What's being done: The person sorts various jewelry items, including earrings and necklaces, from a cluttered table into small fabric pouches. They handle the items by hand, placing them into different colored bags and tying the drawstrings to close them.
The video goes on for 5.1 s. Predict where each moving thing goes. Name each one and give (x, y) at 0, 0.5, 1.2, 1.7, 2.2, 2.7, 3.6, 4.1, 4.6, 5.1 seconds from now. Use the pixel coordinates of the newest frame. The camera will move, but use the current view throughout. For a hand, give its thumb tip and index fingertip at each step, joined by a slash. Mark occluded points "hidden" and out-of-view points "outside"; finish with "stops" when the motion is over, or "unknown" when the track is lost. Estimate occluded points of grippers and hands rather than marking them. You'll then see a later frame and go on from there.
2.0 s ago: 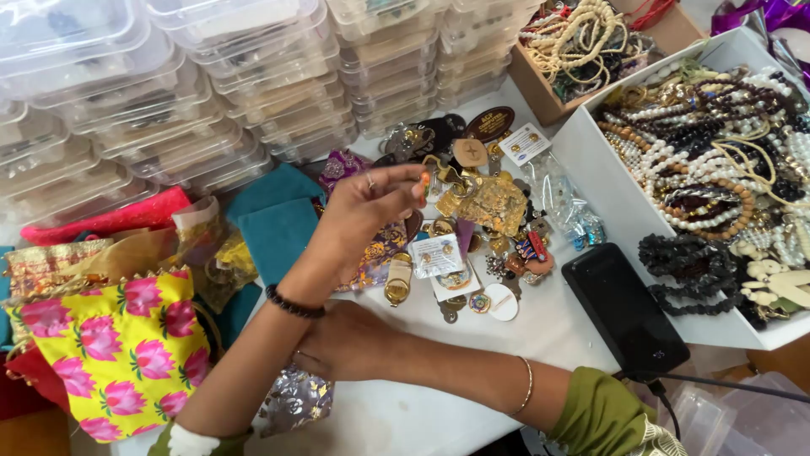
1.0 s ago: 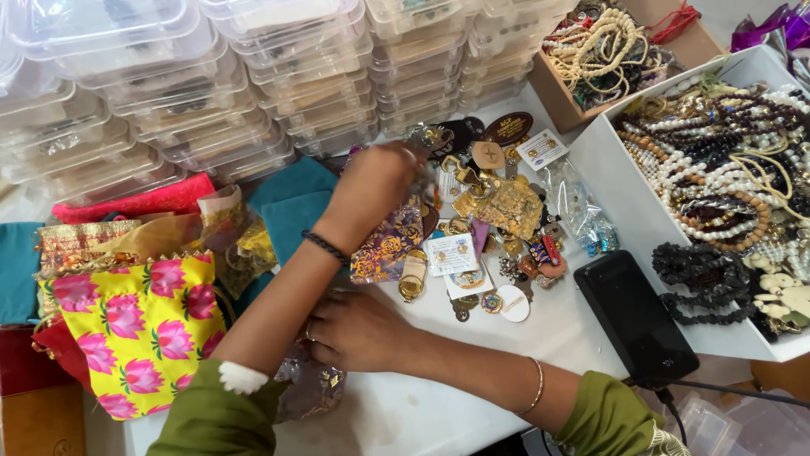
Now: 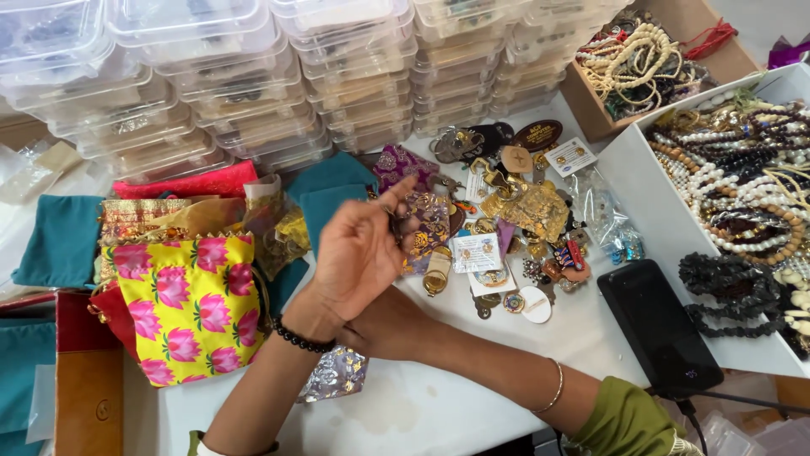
lavender organza pouch with gold print: (334, 372) (333, 374) (337, 372) (321, 352) (335, 374) (345, 380) (340, 376) (337, 371) stops
purple organza pouch with gold print: (427, 223) (427, 223) (427, 223) (427, 223) (427, 223) (427, 223) (427, 223) (427, 223) (427, 223) (444, 219)
teal charm keychain: hidden hidden hidden hidden hidden hidden (490, 232) (474, 225) (456, 214) (444, 255)
white card with gold earrings: (476, 252) (476, 252) (476, 252) (476, 252) (476, 252) (481, 227) (493, 172) (491, 182) stops
white card with round brooch: (491, 277) (491, 277) (491, 277) (491, 277) (491, 277) (475, 234) (446, 159) stops
gold organza pouch: (529, 208) (529, 208) (529, 208) (529, 208) (529, 208) (529, 208) (539, 193) stops
dark keychain with metal clasp: (397, 228) (399, 235) (382, 241) (374, 254) (432, 180) hidden hidden hidden hidden hidden
left hand: (374, 206)/(417, 182) (391, 229)/(410, 193) (406, 243)/(401, 187) (382, 249)/(402, 196) (427, 219)/(430, 209) (486, 257)/(510, 224) (493, 254)/(502, 218) (460, 231)/(461, 221) (439, 217)/(448, 205) (420, 220)/(420, 200)
right hand: (334, 333)/(330, 312) (337, 333)/(335, 316) (342, 335)/(336, 312) (328, 330)/(311, 315) (332, 334)/(326, 306) (332, 333)/(320, 320) (329, 331)/(327, 312) (336, 331)/(344, 318) (339, 332)/(331, 316) (335, 333)/(339, 320)

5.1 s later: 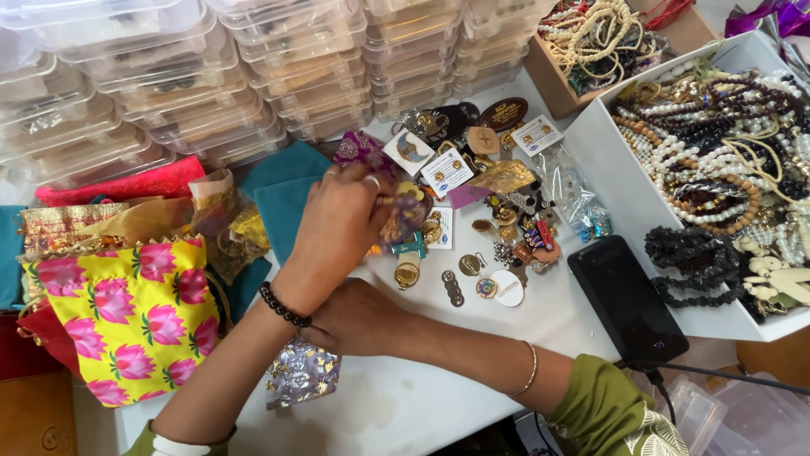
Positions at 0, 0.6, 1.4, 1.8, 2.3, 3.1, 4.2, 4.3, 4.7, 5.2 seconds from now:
lavender organza pouch with gold print: (304, 372) (309, 374) (302, 370) (305, 377) (322, 382) (317, 374) (329, 372) (333, 375) (331, 378) (326, 383)
purple organza pouch with gold print: (401, 213) (390, 158) (405, 146) stops
brown oval leather keychain: hidden (416, 213) (417, 167) (488, 208) hidden hidden (410, 202) stops
round orange-rimmed badge: hidden hidden hidden hidden hidden hidden (509, 177) (507, 177) (505, 182) (480, 151)
left hand: (386, 212)/(385, 192) (406, 242)/(394, 215) (386, 186)/(391, 182) (453, 218)/(458, 209) (488, 234)/(496, 232) (475, 188)/(477, 191) (502, 173)/(510, 175) (500, 169)/(506, 176) (494, 173)/(506, 178) (466, 153)/(484, 142)
right hand: (304, 334)/(308, 320) (304, 330)/(310, 309) (303, 335)/(289, 327) (309, 336)/(301, 317) (305, 338)/(284, 323) (312, 336)/(301, 313) (308, 337)/(286, 323) (308, 339)/(288, 324) (303, 343)/(282, 321) (305, 349)/(281, 329)

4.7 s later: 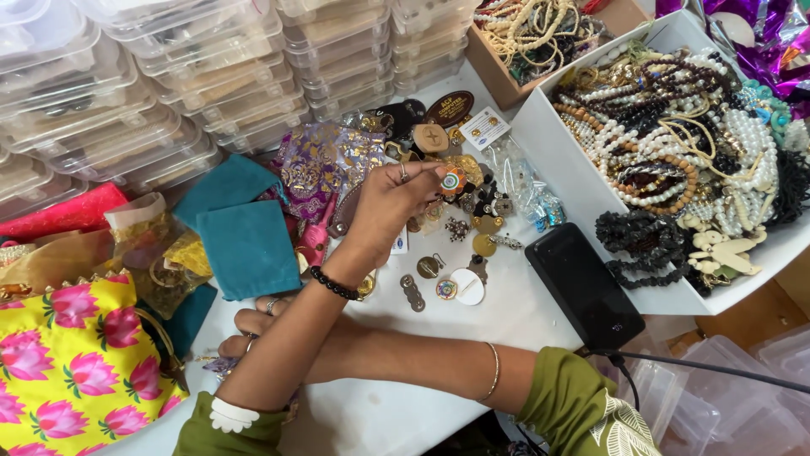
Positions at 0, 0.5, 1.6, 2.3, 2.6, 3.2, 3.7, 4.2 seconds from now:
lavender organza pouch with gold print: (289, 404) (284, 410) (260, 317) (266, 351) (288, 355) (277, 364) (287, 353) (296, 347)
round orange-rimmed badge: (451, 181) (419, 153) hidden hidden hidden hidden hidden hidden
silver metal keychain: (508, 241) (508, 241) (508, 241) (508, 241) (508, 241) (486, 220) (469, 202) (377, 208)
left hand: (439, 173)/(452, 176) (404, 156)/(423, 142) (247, 316)/(222, 280) (242, 349)/(249, 321) (265, 360)/(268, 348) (257, 328)/(255, 319) (256, 318)/(257, 311) (263, 319)/(265, 309)
right hand: (254, 371)/(230, 351) (257, 378)/(229, 359) (269, 286)/(263, 271) (290, 317)/(293, 304) (289, 312)/(289, 306) (465, 235)/(462, 215) (483, 219)/(484, 206) (408, 191)/(400, 178)

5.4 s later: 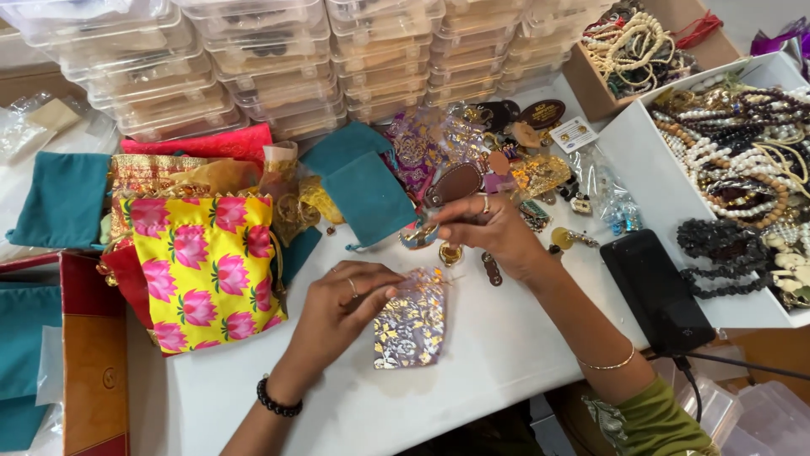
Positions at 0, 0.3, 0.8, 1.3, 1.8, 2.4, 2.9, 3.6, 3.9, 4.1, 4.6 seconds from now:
lavender organza pouch with gold print: (409, 320) (413, 316) (408, 321) (368, 273) (350, 250) (352, 254) (359, 249) (359, 249) (355, 252) (358, 251) (363, 255)
silver metal keychain: (419, 234) (413, 261) (415, 272) hidden hidden hidden hidden hidden hidden hidden hidden
dark three-disc metal charm: (491, 269) (491, 269) (491, 269) (491, 269) (490, 260) (352, 237) hidden hidden hidden hidden hidden
left hand: (391, 293)/(396, 278) (391, 297)/(395, 275) (393, 290)/(397, 274) (343, 290)/(336, 277) (360, 278)/(354, 263) (362, 282)/(352, 274) (359, 278)/(347, 271) (355, 274)/(348, 268) (350, 277)/(347, 268) (352, 275)/(348, 266) (360, 284)/(351, 277)
right hand: (445, 231)/(437, 220) (436, 253)/(425, 244) (429, 275)/(421, 260) (485, 179)/(470, 189) (477, 263)/(482, 253) (376, 233)/(359, 228) (423, 215)/(412, 208) (531, 161)/(527, 142) (563, 190)/(565, 180) (542, 195)/(552, 186) (455, 225)/(445, 200)

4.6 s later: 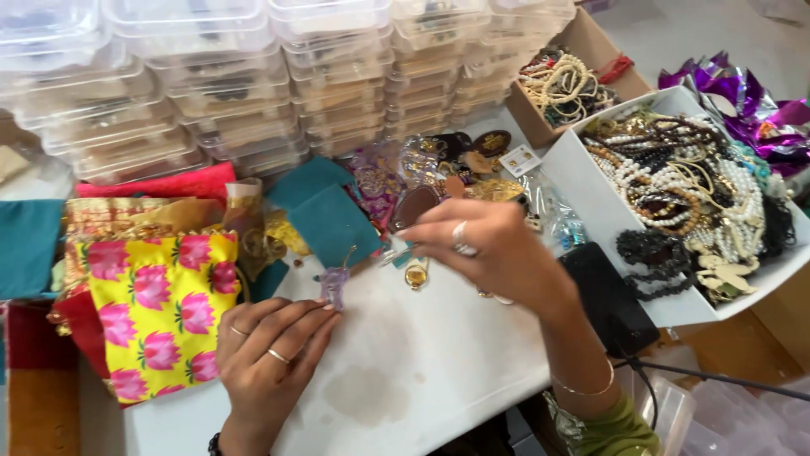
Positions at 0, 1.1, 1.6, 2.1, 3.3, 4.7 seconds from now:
lavender organza pouch with gold print: (334, 288) (326, 305) (333, 277) (328, 263) (146, 395) (141, 393)
teal drawstring pouch: (333, 225) (333, 225) (333, 225) (333, 225) (333, 225) (342, 306)
left hand: (332, 316)/(323, 311) (347, 324)/(346, 306) (312, 290)/(315, 276) (313, 296)/(310, 290) (72, 384)/(76, 372) (366, 320)/(314, 271)
right hand: (420, 253)/(409, 230) (346, 296)/(345, 284) (352, 280)/(364, 247) (364, 264)/(356, 250) (383, 239)/(379, 219) (359, 309)/(343, 305)

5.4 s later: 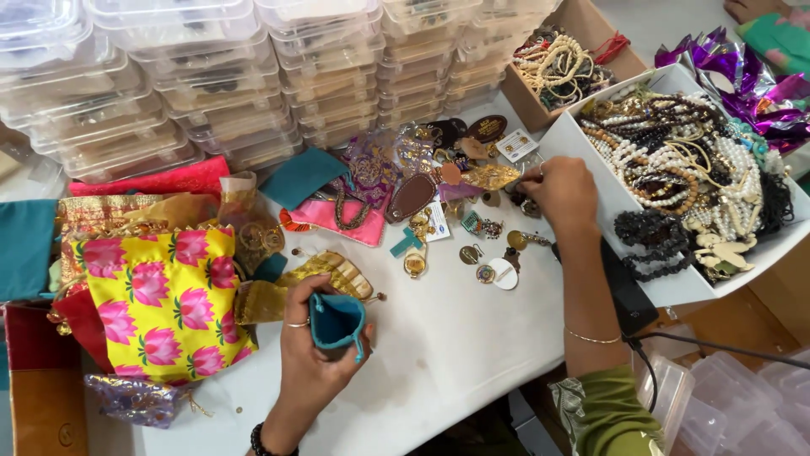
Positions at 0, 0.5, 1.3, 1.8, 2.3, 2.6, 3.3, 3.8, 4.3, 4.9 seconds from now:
teal drawstring pouch: (337, 320) (317, 314) (338, 322) (334, 321) (297, 309) (298, 308) (307, 309) (311, 310) (314, 311) (318, 312)
ornate silver keychain: hidden hidden (491, 198) (417, 237) (402, 253) (393, 254) (390, 262) (388, 259) (387, 264) (390, 266)
left hand: (369, 330)/(327, 280) (354, 321)/(310, 272) (376, 334)/(336, 279) (371, 332)/(334, 279) (340, 311)/(306, 271) (339, 314)/(306, 270) (348, 319)/(315, 270) (351, 321)/(319, 271) (353, 323)/(321, 272) (357, 325)/(324, 272)
right hand: (521, 190)/(526, 179) (545, 172)/(536, 179) (493, 202)/(497, 198) (411, 238)/(409, 229) (403, 220)/(367, 234) (399, 228)/(368, 236) (393, 274)/(377, 256) (391, 271)/(372, 254) (391, 275)/(374, 259) (394, 277)/(377, 262)

